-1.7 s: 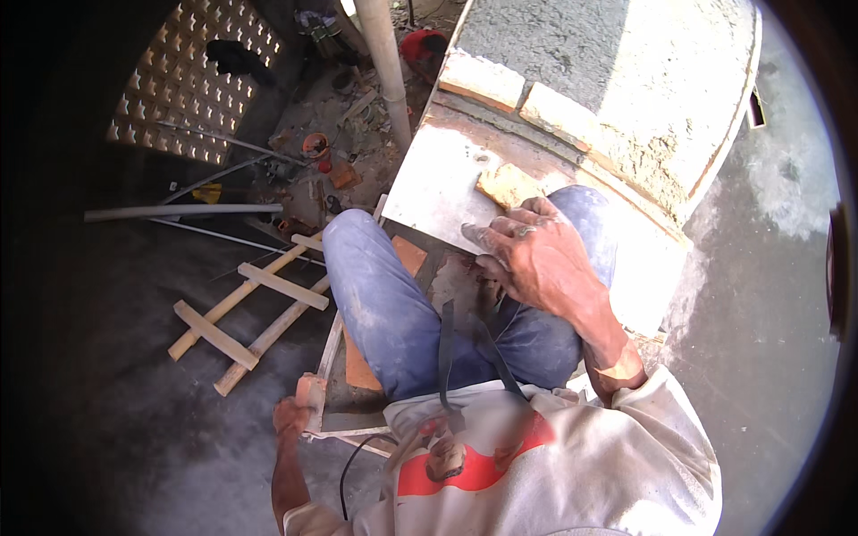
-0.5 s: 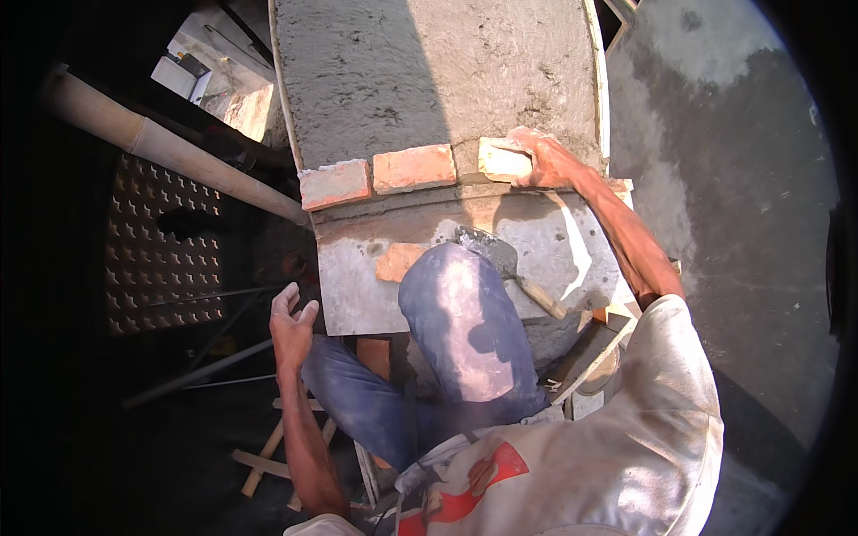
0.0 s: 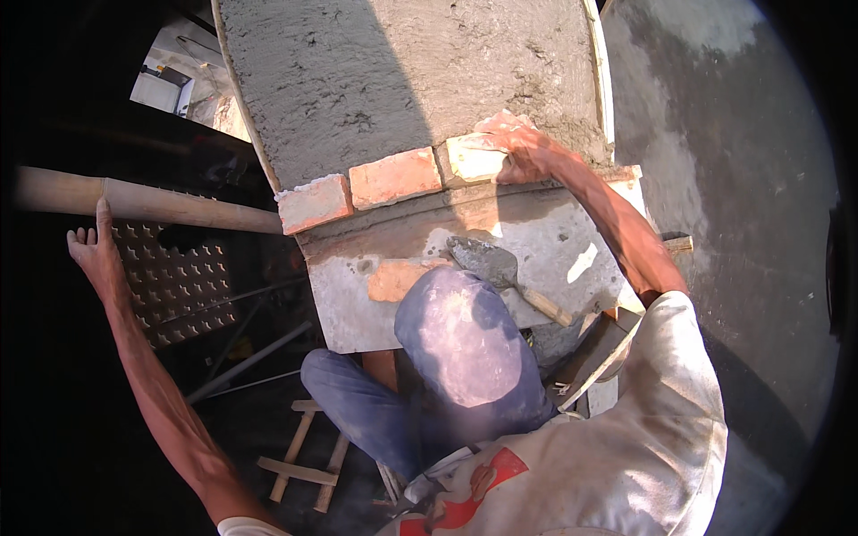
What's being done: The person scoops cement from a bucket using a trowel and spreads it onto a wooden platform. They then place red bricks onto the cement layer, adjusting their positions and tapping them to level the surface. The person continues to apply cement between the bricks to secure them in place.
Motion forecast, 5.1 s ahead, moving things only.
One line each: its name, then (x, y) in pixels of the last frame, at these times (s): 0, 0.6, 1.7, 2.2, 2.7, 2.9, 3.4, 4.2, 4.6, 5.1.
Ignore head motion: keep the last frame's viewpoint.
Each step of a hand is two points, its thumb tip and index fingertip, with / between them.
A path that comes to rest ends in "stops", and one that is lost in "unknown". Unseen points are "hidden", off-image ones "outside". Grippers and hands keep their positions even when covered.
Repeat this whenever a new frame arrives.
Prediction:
broken orange half brick: (399, 280) (399, 280) (391, 286) (451, 223) (569, 153) (563, 153) (570, 147) (564, 145) (568, 145) (572, 151)
left hand: (106, 202)/(78, 226) (72, 202)/(70, 208) unknown
right hand: (497, 176)/(475, 135) (537, 182)/(503, 149) (420, 291)/(395, 264) (473, 260)/(454, 186) (594, 168)/(559, 126) (587, 167)/(551, 125) (586, 171)/(569, 138) (579, 160)/(563, 141) (600, 138)/(591, 126) (607, 151)/(594, 132)

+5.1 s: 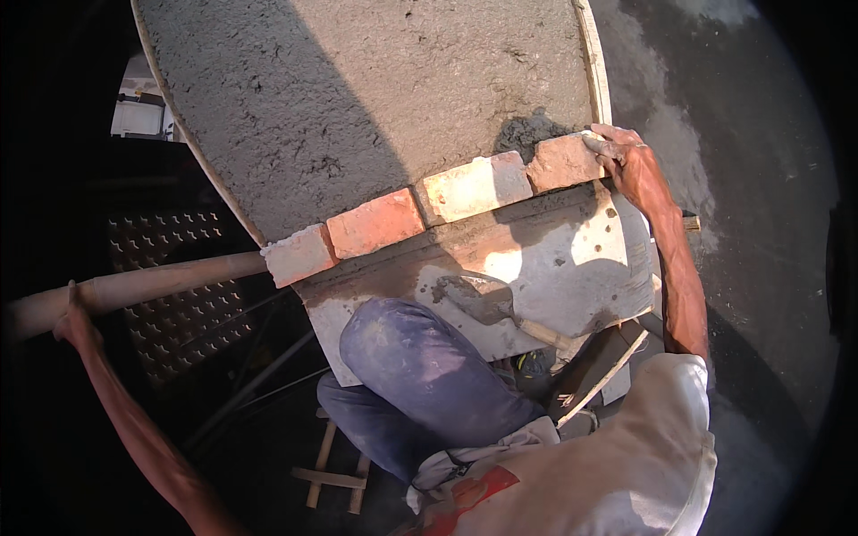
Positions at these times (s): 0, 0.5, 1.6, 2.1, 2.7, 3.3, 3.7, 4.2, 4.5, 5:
steel trowel with wooden handle: (487, 301) (487, 301) (626, 424) (602, 461) (647, 476) (729, 470) (727, 304) (685, 276) (639, 313) (579, 329)
olive cement bucket with wire handle: hidden hidden (567, 435) (567, 435) (581, 455) (590, 402) (559, 317) (586, 289) stops
left hand: (73, 282)/(72, 296) (76, 258)/(64, 289) (84, 259)/(78, 281) (80, 243)/(81, 261) (78, 227)/(81, 238) (81, 229)/(78, 250) (81, 244)/(80, 252) (83, 256)/(78, 265) (87, 244)/(85, 263) (87, 238)/(84, 263)
right hand: (605, 159)/(589, 138) (532, 293)/(532, 268) (597, 438)/(597, 440) (578, 459)/(577, 458) (629, 473)/(622, 476) (714, 426)/(706, 436) (698, 309)/(688, 314) (676, 328)/(692, 320) (657, 343)/(677, 340) (572, 339)/(588, 339)

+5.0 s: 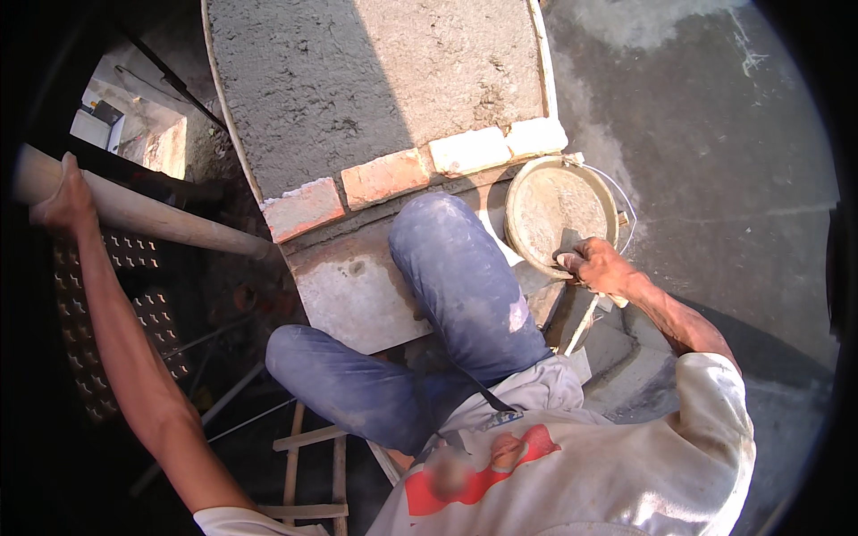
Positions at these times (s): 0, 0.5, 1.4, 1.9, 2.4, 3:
steel trowel with wooden handle: (568, 237) (558, 228) (428, 143) (314, 127) (312, 125) (323, 170)
left hand: (75, 150)/(55, 190) (73, 146)/(60, 167) (68, 138)/(39, 177) (64, 150)/(39, 179) (67, 148)/(37, 184) unknown
right hand: (561, 257)/(571, 263) (569, 269)/(571, 285) (488, 171)/(501, 183) (359, 140)/(362, 130) (348, 144)/(364, 131) (351, 177)/(378, 194)

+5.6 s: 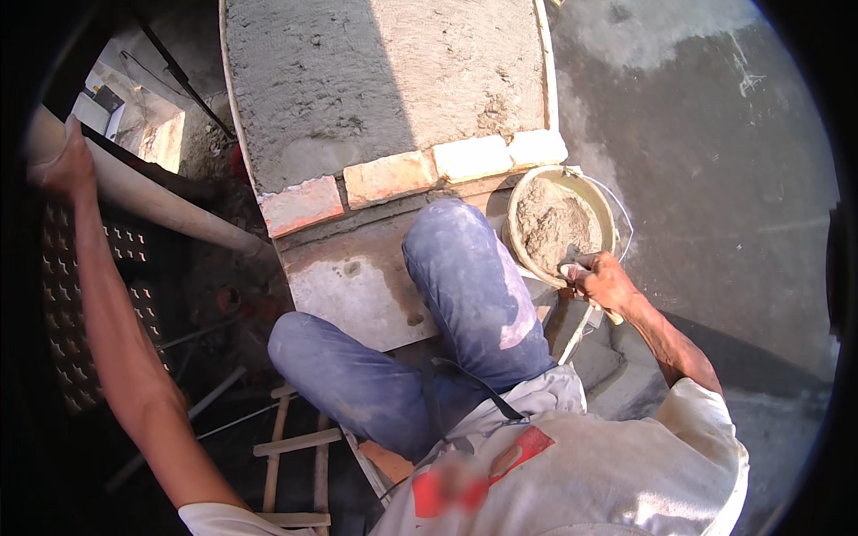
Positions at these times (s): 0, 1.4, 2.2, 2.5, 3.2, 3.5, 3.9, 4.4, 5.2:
steel trowel with wooden handle: (563, 241) (402, 133) (351, 161) (391, 148) (605, 206) (569, 214) (564, 248) (559, 226) (445, 163)
right hand: (570, 271)/(575, 285) (446, 159)/(463, 156) (369, 188)/(383, 198) (418, 174)/(427, 173) (634, 240)/(641, 240) (602, 252)/(603, 236) (567, 275)/(576, 274) (575, 272)/(579, 282) (468, 185)/(464, 204)

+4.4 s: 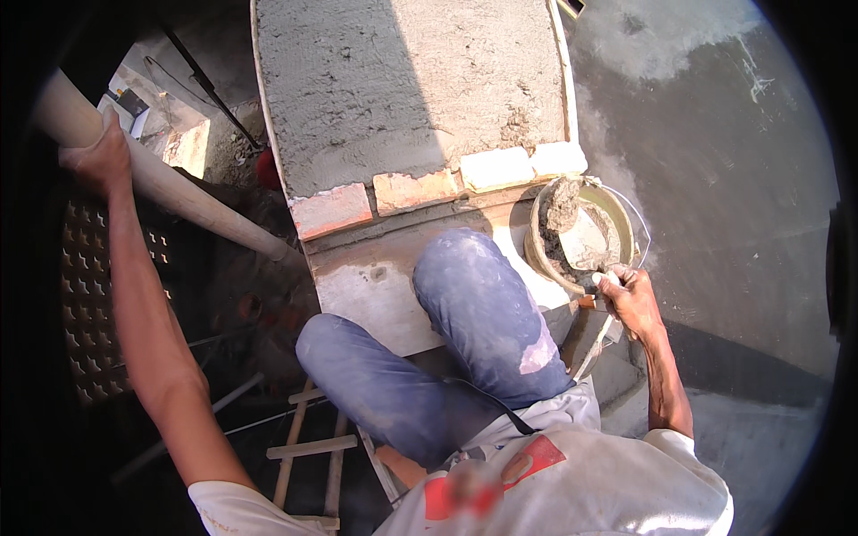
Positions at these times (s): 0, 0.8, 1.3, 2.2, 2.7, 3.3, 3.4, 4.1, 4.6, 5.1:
steel trowel with wooden handle: (579, 234) (470, 173) (482, 169) (384, 191) (366, 178) (383, 188) (404, 178) (429, 159) (354, 187) (561, 187)
right hand: (595, 280)/(599, 289) (492, 194)/(488, 213) (502, 189)/(498, 206) (410, 213)/(410, 233) (392, 201)/(390, 220) (413, 207)/(412, 229) (422, 203)/(419, 224) (454, 177)/(466, 183) (389, 204)/(398, 201) (584, 225)/(599, 223)

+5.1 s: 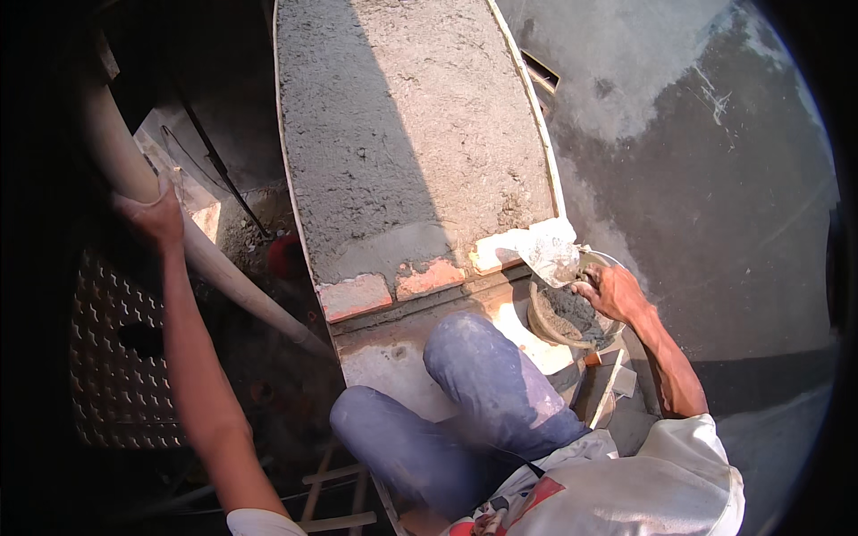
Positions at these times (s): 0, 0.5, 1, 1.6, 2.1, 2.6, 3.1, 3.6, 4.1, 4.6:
steel trowel with wooden handle: (552, 259) (590, 292) (584, 309) (589, 304) (539, 204) (602, 280) (583, 304) (579, 310) (549, 197) (587, 283)
left hand: (162, 168)/(123, 178) (153, 171)/(125, 190) (146, 182)/(104, 205) (147, 193)/(108, 204) (150, 190)/(104, 207) (143, 191)/(110, 206) (143, 189)/(109, 202) (141, 194)/(99, 212) (143, 193)/(107, 210) (140, 194)/(114, 209)
right hand: (576, 288)/(590, 283) (622, 299)/(627, 301) (599, 330)/(611, 324) (610, 309)/(621, 315) (579, 227)/(582, 218) (638, 292)/(638, 288) (601, 319)/(610, 314) (616, 317)/(615, 316) (586, 212)/(586, 206) (612, 276)/(616, 275)

